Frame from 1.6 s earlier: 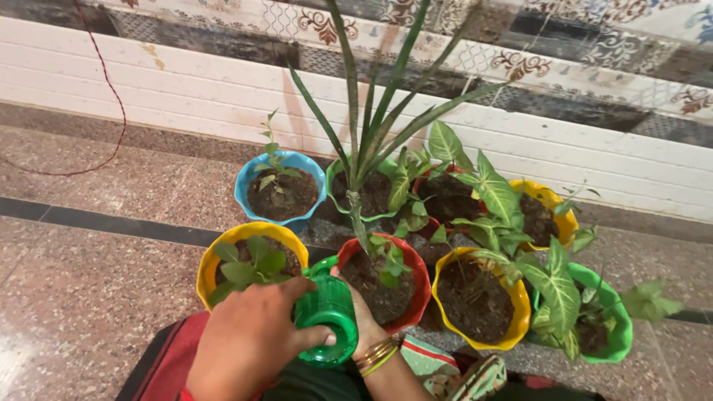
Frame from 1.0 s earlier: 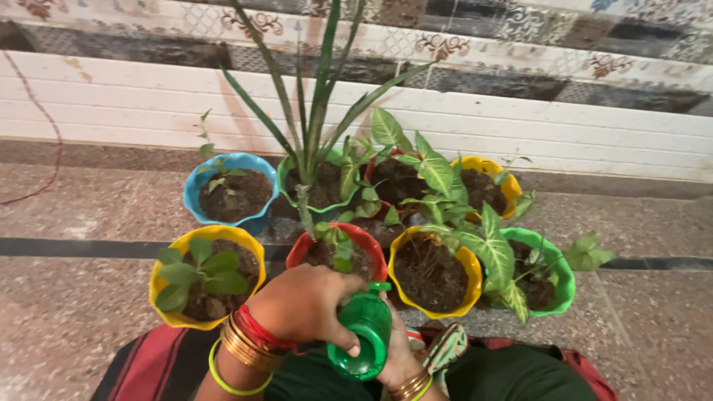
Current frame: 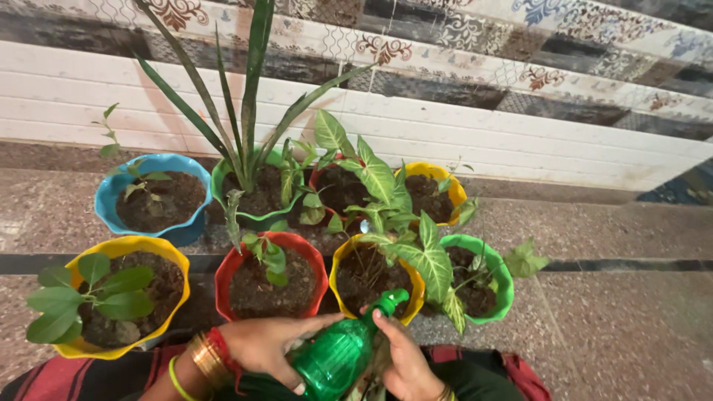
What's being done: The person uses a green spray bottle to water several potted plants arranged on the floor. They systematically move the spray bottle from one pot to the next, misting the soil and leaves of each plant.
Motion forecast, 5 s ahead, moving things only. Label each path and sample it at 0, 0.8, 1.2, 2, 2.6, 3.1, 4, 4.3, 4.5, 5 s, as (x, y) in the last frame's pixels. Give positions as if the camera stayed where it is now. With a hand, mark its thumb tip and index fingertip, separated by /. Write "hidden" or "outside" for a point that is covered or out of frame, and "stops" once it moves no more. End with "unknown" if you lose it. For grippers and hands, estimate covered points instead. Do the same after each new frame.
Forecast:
green spray bottle: (340, 350) (382, 353) (445, 354) (483, 363) (385, 380) (325, 261) (317, 249) (296, 246) (295, 249) (254, 247)
left hand: (302, 395)/(349, 316) (350, 381)/(374, 324) (404, 383)/(435, 326) (461, 397)/(474, 345) outside/(366, 351) (299, 303)/(307, 279) (311, 300)/(287, 286) (302, 288)/(273, 277) (298, 292)/(271, 280) (244, 323)/(218, 290)
right hand: (379, 312)/(364, 311) (415, 311)/(402, 314) (486, 318)/(469, 308) (518, 321)/(496, 318) (438, 383)/(440, 320) (344, 223)/(341, 218) (322, 205)/(304, 205) (288, 206)/(275, 218) (290, 212)/(279, 223) (246, 196)/(237, 183)

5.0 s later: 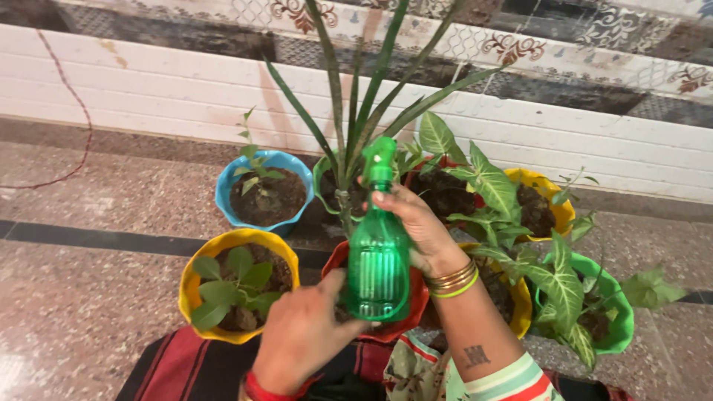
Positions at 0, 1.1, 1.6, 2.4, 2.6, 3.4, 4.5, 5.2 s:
green spray bottle: (379, 248) (294, 274) (293, 333) (368, 359) (380, 365) (453, 377) outside outside
left hand: (368, 323)/(343, 286) (290, 330)/(257, 276) (281, 377)/(259, 306) outside/(350, 325) outside/(371, 326) outside/(424, 363) outside/(617, 386) outside/(566, 378)
right hand: (376, 197)/(362, 183) (287, 223)/(278, 231) (306, 277)/(282, 291) (402, 309)/(376, 311) (421, 318)/(394, 308) (492, 362)/(469, 322) (680, 382)/(633, 346) (654, 396)/(622, 340)

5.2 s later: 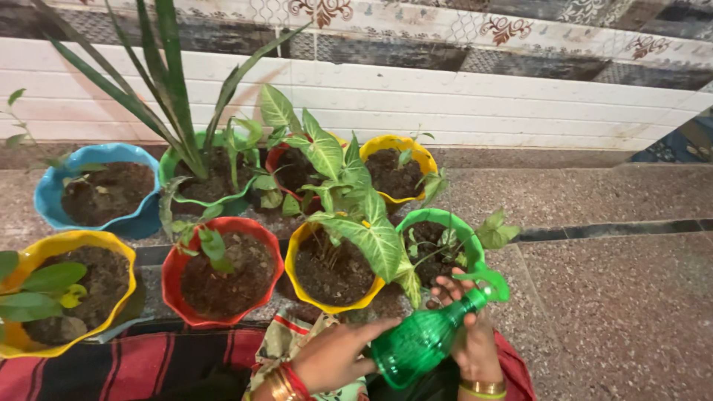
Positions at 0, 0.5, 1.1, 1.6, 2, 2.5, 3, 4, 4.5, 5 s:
green spray bottle: (423, 336) (302, 348) (290, 333) (236, 329) (247, 324) (257, 234) (273, 241) (181, 213) (62, 226) (104, 222)
left hand: (371, 367)/(396, 318) (245, 393)/(285, 348) (242, 385)/(270, 318) (197, 394)/(219, 292) (206, 385)/(232, 291) (224, 267)/(239, 256) (248, 283)/(239, 268) (176, 276)/(134, 239) (30, 264)/outside (89, 260)/(41, 225)
right hand: (470, 317)/(458, 273) (342, 328)/(347, 286) (326, 294)/(322, 274) (261, 271)/(238, 281) (273, 274)/(255, 277) (295, 196)/(287, 185) (296, 195)/(279, 188) (176, 151)/(163, 164) (75, 167)/(50, 186) (113, 172)/(80, 196)

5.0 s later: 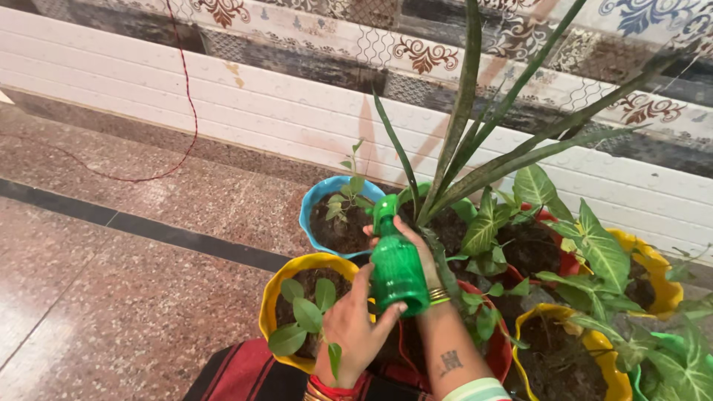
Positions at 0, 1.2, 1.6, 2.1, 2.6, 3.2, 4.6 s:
green spray bottle: (397, 265) outside outside outside outside outside outside
left hand: (404, 306)/(369, 260) outside outside outside outside outside outside
right hand: (396, 216)/(366, 230) (485, 366)/(453, 383) (529, 373)/(487, 373) outside outside outside outside

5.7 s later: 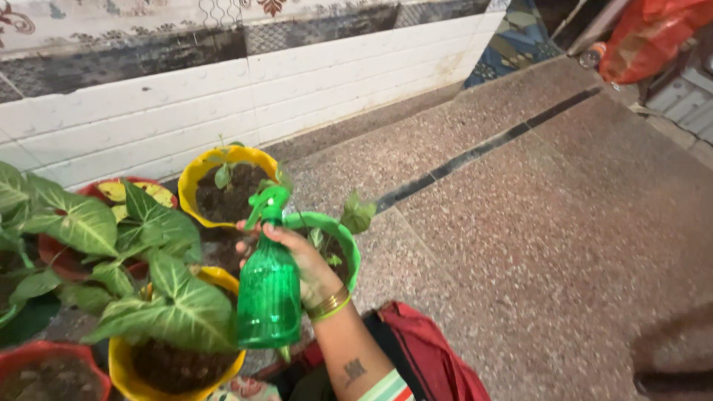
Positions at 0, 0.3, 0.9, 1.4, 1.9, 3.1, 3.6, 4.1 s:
green spray bottle: (269, 285) (272, 284) (258, 338) outside (5, 373) outside outside outside
left hand: (281, 374)/(263, 354) (275, 345)/(272, 337) (245, 398)/(238, 379) outside outside outside outside outside
right hand: (267, 226)/(241, 226) (273, 226)/(252, 227) (238, 287)/(229, 259) outside (43, 295)/(53, 285) outside outside outside

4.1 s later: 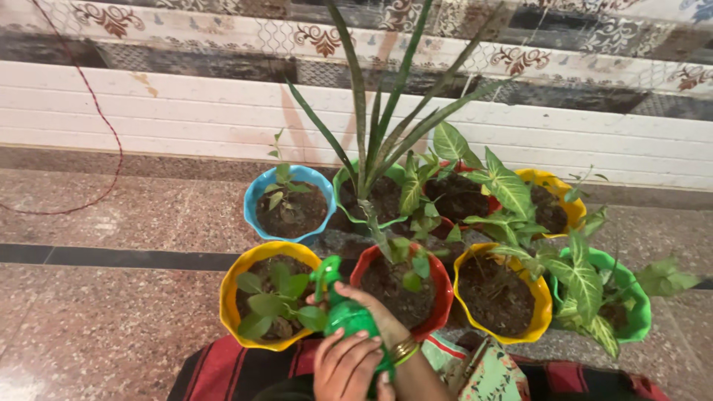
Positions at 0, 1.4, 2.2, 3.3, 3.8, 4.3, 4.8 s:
green spray bottle: (353, 323) (462, 383) (492, 355) (643, 341) (635, 339) (622, 287) (582, 281)
left hand: (384, 366)/(378, 349) outside/(468, 382) outside/(479, 331) (648, 375)/(622, 307) (641, 369)/(615, 311) (608, 341)/(597, 281) (566, 315)/(568, 270)
right hand: (342, 285)/(322, 289) (472, 327)/(444, 325) (512, 320)/(473, 322) (689, 326)/(666, 319) (668, 318)/(652, 317) (645, 244)/(630, 235) (597, 244)/(582, 248)

